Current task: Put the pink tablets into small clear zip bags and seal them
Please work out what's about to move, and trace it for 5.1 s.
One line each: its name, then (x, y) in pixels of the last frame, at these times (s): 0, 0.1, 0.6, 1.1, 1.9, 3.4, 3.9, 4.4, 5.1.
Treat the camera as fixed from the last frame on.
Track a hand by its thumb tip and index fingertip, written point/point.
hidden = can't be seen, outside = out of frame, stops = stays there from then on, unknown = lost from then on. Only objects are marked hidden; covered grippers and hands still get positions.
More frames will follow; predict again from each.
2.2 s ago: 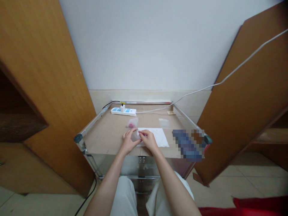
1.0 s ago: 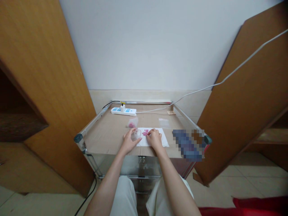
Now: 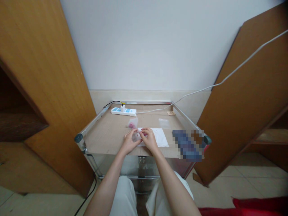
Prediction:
pink tablet: hidden hidden hidden hidden hidden (149, 132) (139, 134) (138, 133) hidden
right hand: (141, 132)/(140, 133) (143, 131)/(141, 132) (146, 133)/(145, 132) (148, 134)/(147, 134) (146, 131)/(145, 130) (149, 133)/(148, 134) (140, 134)/(140, 134) (140, 133)/(140, 133) (149, 133)/(148, 133)

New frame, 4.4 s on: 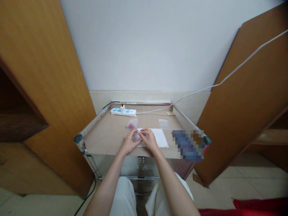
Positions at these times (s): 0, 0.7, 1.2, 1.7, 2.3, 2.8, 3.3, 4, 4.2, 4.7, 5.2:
pink tablet: hidden hidden (149, 132) (143, 130) (140, 133) hidden hidden hidden hidden hidden hidden
pink tablet: hidden hidden hidden hidden hidden hidden (149, 132) (142, 131) (139, 133) hidden hidden
right hand: (140, 133)/(139, 134) (149, 134)/(148, 134) (149, 133)/(149, 134) (144, 131)/(143, 131) (141, 133)/(140, 134) (149, 133)/(146, 131) (150, 133)/(148, 134) (143, 132)/(142, 132) (140, 134)/(140, 134) (145, 131)/(143, 129) (149, 134)/(147, 134)

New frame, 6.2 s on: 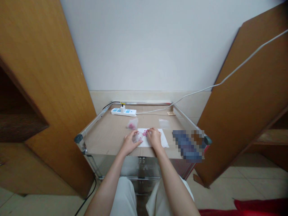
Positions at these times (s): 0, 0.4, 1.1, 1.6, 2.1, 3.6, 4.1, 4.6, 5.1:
small clear zip bag: (138, 137) (138, 138) (136, 138) (136, 139) (138, 139) (139, 144) stops
pink tablet: (147, 131) (140, 131) (138, 136) hidden hidden hidden hidden hidden hidden
left hand: (142, 141)/(139, 132) (141, 141)/(139, 132) (140, 141)/(139, 132) (139, 141)/(138, 131) (138, 135)/(136, 130) stops
right hand: (149, 132)/(147, 131) (142, 133)/(140, 131) (139, 137)/(136, 138) (138, 138)/(136, 138) (142, 132)/(140, 132) (140, 134)/(139, 136) stops

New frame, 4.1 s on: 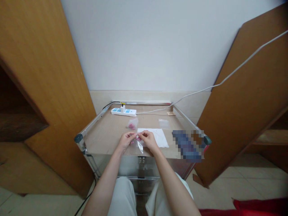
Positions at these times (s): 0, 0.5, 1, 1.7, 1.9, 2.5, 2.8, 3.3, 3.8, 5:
small clear zip bag: (138, 143) (138, 143) (138, 143) (139, 141) (140, 141) (138, 138) (136, 137) (136, 135) (135, 132) (132, 132)
left hand: (136, 135)/(137, 135) (137, 135)/(138, 134) (137, 135)/(138, 134) (135, 133)/(136, 133) (135, 133)/(136, 133) (133, 132)/(134, 131) (132, 130)/(132, 129) (133, 132)/(133, 132) (132, 131)/(133, 132) (137, 136)/(130, 127)
right hand: (139, 134)/(139, 137) (139, 134)/(139, 136) (139, 134)/(138, 135) (142, 131)/(141, 133) stops

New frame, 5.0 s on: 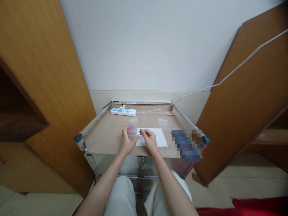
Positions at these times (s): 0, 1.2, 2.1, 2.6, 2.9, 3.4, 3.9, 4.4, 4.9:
small clear zip bag: (132, 132) (133, 123) stops
small clear zip bag: hidden hidden (163, 123) (162, 122) (161, 121) (161, 122) (160, 122) (161, 122) (153, 118)
left hand: (136, 135)/(129, 127) (136, 117)/(132, 120) (133, 129)/(134, 130) stops
right hand: (143, 131)/(140, 131) (147, 131)/(144, 132) (153, 127)/(152, 127) (159, 125)/(162, 123) (162, 124)/(162, 124) (163, 122)/(163, 123) (164, 122)/(163, 123) (165, 120)/(163, 118) (156, 117)/(158, 114)

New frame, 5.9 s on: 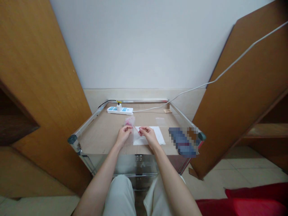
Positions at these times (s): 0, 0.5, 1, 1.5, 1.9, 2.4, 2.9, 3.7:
left hand: (131, 130)/(132, 128) (130, 131)/(130, 128) (134, 131)/(135, 133) (133, 132)/(134, 133) stops
right hand: (140, 129)/(140, 129) (136, 132)/(136, 132) (136, 132)/(135, 133) (136, 132)/(134, 134) (135, 133)/(134, 134) (136, 134)/(134, 134) (137, 133)/(135, 134) (137, 134)/(132, 131)

